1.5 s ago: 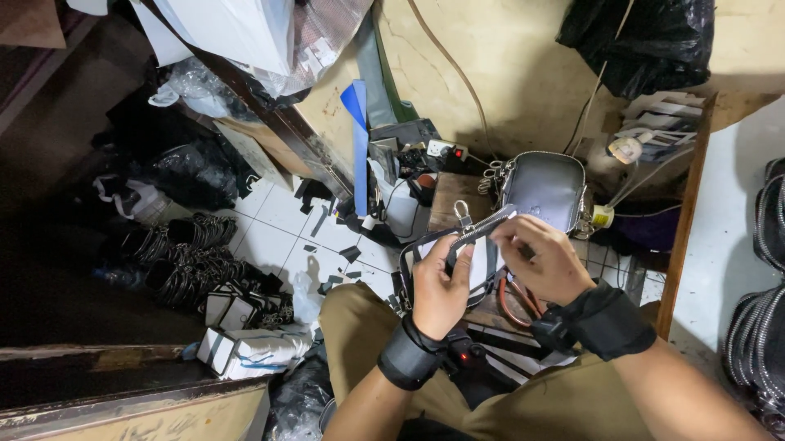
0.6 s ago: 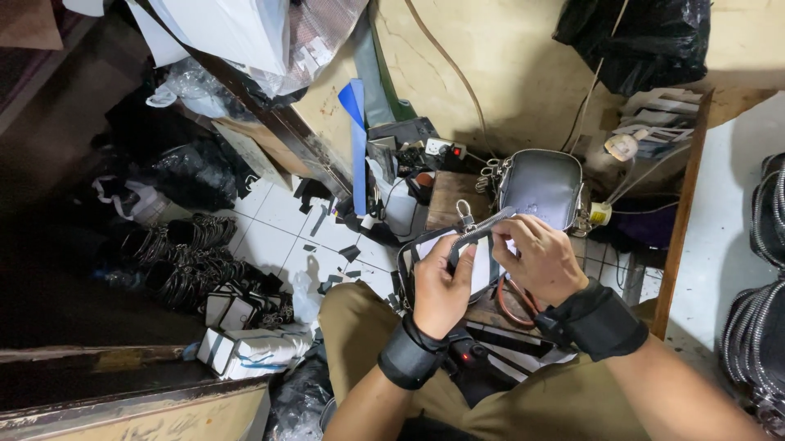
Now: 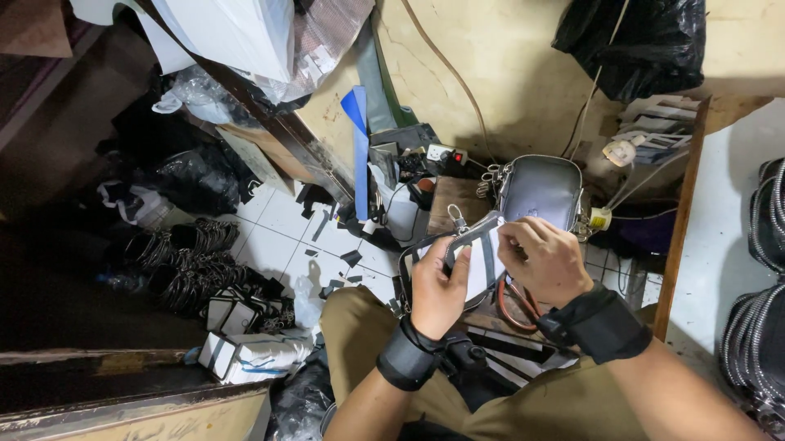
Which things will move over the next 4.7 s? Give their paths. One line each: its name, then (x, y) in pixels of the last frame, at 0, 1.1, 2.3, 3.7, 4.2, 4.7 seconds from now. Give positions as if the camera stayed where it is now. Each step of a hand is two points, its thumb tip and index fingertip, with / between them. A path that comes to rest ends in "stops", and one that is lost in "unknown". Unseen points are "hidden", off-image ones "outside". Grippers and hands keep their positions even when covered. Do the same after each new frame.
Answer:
right hand: (501, 238)/(503, 235) (496, 240)/(496, 241) (501, 238)/(502, 232) (496, 241)/(499, 233) (499, 239)/(501, 240) (490, 242)/(487, 241)

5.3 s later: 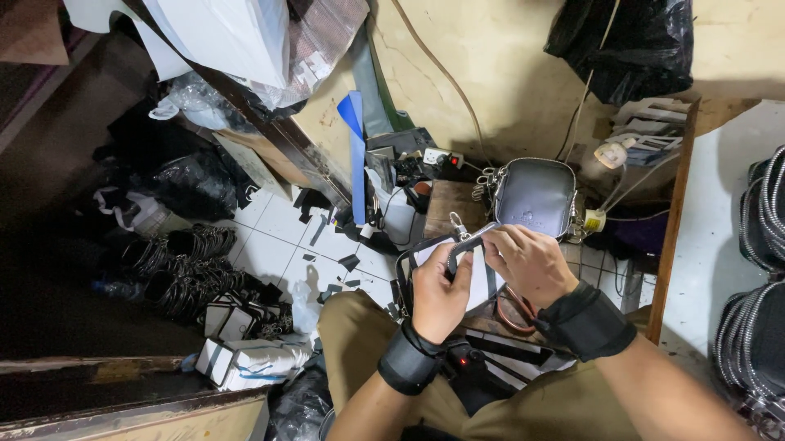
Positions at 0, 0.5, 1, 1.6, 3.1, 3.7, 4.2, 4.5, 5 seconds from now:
left hand: (465, 258)/(472, 251) (463, 258)/(468, 252) (461, 255)/(463, 246) (466, 258)/(470, 250) (466, 256)/(468, 249) (463, 254)/(467, 247) (463, 254)/(465, 246) (452, 247)/(453, 240) (456, 243)/(456, 233)
right hand: (485, 245)/(485, 242) (485, 245)/(483, 243) (484, 245)/(486, 248) (489, 246)/(487, 244) (491, 242)/(490, 243) (491, 243)/(490, 244) (485, 245)/(485, 240) (502, 233)/(500, 231) (479, 258)/(477, 259)

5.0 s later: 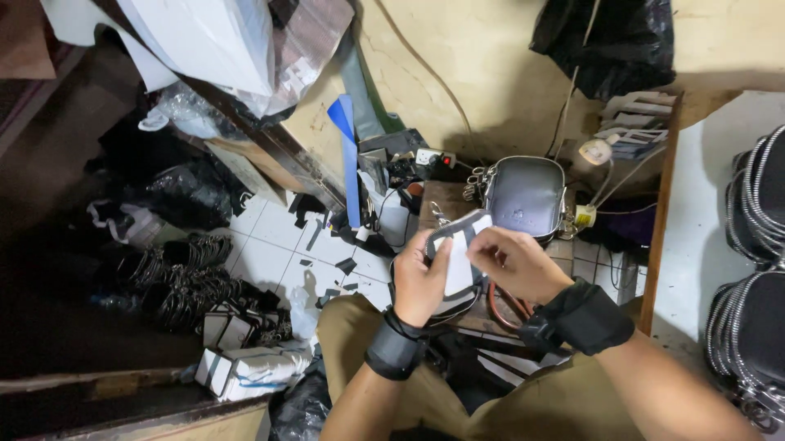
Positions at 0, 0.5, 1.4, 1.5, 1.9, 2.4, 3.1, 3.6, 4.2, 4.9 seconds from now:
black pouch panel with white backing and metal clasp: (460, 251) (520, 168) (535, 181) (535, 187) (521, 187) stops
black pouch panel with white backing and grey strap: hidden hidden hidden hidden (450, 267) (452, 270) (453, 276) (455, 240) (464, 224) (480, 252)
left hand: (448, 241)/(448, 232) (496, 189)/(506, 181) (518, 229)/(529, 203) (507, 231)/(514, 205) (491, 293)/(468, 256) (461, 266)/(437, 232) (447, 265)/(429, 251) (449, 232)/(437, 211) (444, 242)/(440, 228) (458, 244)/(463, 229)
right hand: (472, 256)/(470, 257) (511, 231)/(522, 228) (516, 242)/(528, 245) (514, 247)/(524, 249) (501, 256)/(505, 255) (495, 260)/(497, 256) (494, 258)/(495, 243) (496, 230)/(501, 191) (508, 217)/(532, 193) (517, 215)/(512, 219)

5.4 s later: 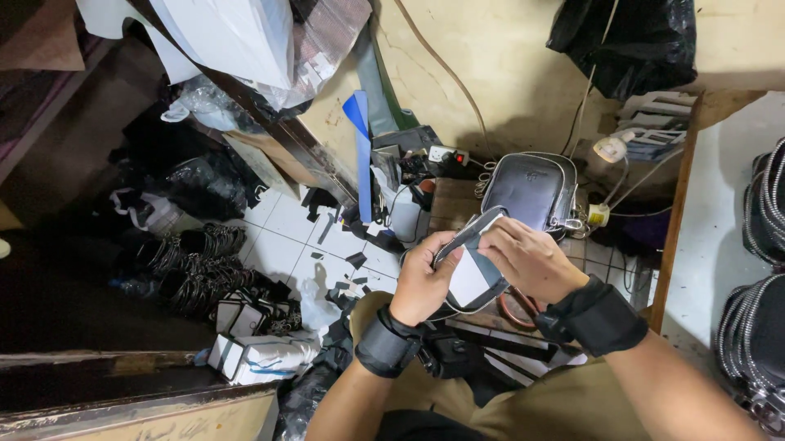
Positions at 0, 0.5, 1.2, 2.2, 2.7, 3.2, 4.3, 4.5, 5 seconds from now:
black pouch panel with white backing and grey strap: (477, 261) (475, 252) (472, 258) (467, 246) (477, 255) (478, 259) stops
left hand: (462, 246)/(468, 235) (448, 239)/(454, 231) (449, 238)/(459, 233) (440, 227)/(452, 226) (460, 236)/(474, 238) (456, 235)/(473, 246) (456, 234)/(472, 248) (454, 235)/(471, 248) (455, 236)/(474, 240)
right hand: (482, 248)/(487, 250) (512, 218)/(522, 199) (494, 241)/(486, 229) (498, 247)/(492, 252) (480, 242)/(478, 232) (494, 236)/(493, 237) (499, 230)/(499, 231) (492, 234)/(493, 231) (490, 234)/(491, 237)

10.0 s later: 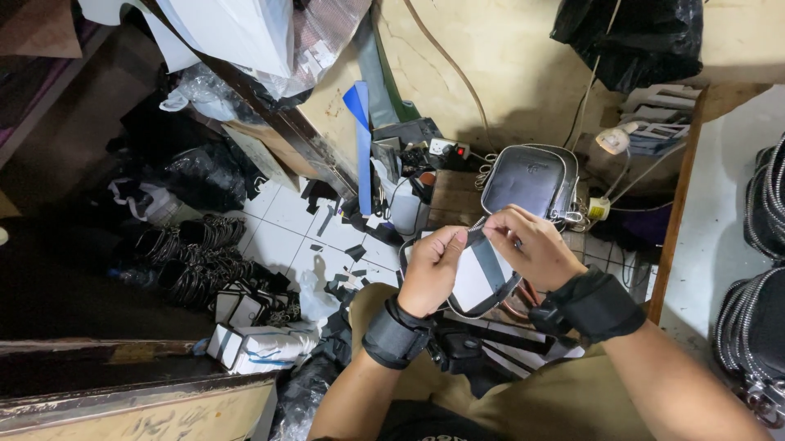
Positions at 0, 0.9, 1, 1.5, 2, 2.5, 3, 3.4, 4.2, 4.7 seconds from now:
right hand: (490, 233)/(490, 231) (502, 230)/(501, 227) (493, 232)/(497, 220) (505, 219)/(502, 215) (501, 225)/(495, 206) (509, 225)/(504, 219) (493, 232)/(491, 224) (492, 235)/(492, 234) (490, 234)/(489, 233) (494, 233)/(493, 228)

